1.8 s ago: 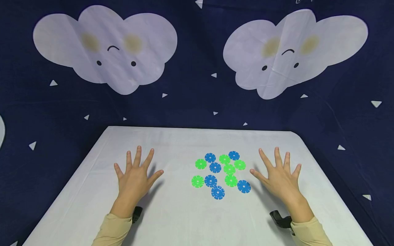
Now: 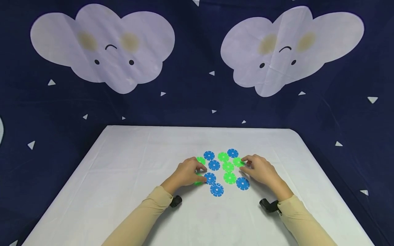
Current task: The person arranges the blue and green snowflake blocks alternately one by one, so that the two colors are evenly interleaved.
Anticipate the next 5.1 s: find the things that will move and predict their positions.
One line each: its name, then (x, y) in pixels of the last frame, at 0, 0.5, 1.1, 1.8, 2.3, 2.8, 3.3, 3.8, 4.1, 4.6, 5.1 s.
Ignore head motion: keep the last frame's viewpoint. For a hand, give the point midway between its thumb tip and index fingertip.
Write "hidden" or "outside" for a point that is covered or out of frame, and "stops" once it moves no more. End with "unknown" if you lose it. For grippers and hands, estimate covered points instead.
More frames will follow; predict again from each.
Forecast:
blue snowflake block: (210, 178) (210, 178) (210, 178) (210, 178) (210, 178) (208, 177) (208, 177) (208, 179) (208, 180) (174, 152) (141, 141)
left hand: (207, 177) (210, 178) (210, 180) (210, 181) (211, 181) (210, 180) (212, 179) (212, 182) (212, 183) (177, 155) (143, 141)
right hand: (241, 166) (232, 174) (231, 180) stops

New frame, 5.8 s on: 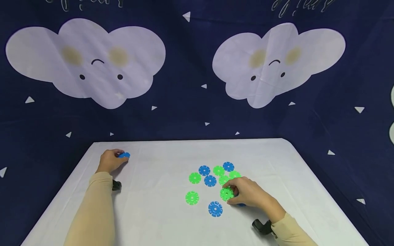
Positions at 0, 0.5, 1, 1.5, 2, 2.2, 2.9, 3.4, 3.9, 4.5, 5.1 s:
green snowflake block: (227, 194) (226, 194) (210, 175) (172, 153) (154, 152) (147, 155) (139, 157) stops
right hand: (226, 197) (225, 197) (208, 179) (171, 155) (153, 154) (147, 156) (139, 158) stops

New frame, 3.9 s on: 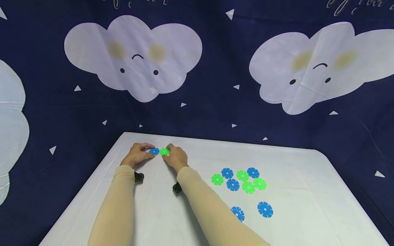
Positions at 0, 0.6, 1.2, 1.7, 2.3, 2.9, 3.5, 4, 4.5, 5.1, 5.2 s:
left hand: (154, 152) (155, 152) (154, 152) (154, 152) (154, 152) (154, 152) (155, 152) (161, 151) (166, 153) stops
right hand: (165, 153) (165, 153) (165, 153) (165, 153) (166, 153) (168, 155) (182, 162) (203, 171) (223, 188) (237, 212) (238, 215)

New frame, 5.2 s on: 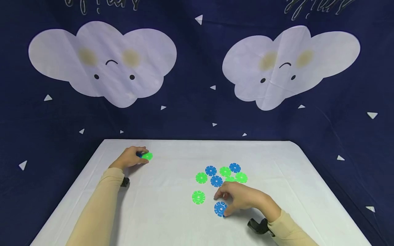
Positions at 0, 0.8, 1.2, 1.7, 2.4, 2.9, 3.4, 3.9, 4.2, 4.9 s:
blue snowflake block: (221, 208) (221, 208) (221, 208) (219, 207) (217, 206) (218, 206) (215, 205) (198, 178) (188, 162) (170, 158)
right hand: (221, 209) (219, 209) (220, 211) (220, 210) (216, 209) (217, 211) (214, 209) (197, 181) (186, 165) (168, 159)

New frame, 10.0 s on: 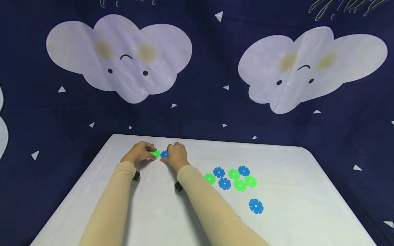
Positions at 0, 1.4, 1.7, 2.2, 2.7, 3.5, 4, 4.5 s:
left hand: (157, 155) (157, 155) (159, 155) (165, 156) stops
right hand: (166, 157) (183, 159) (190, 165) (194, 177) (202, 195) (206, 202) stops

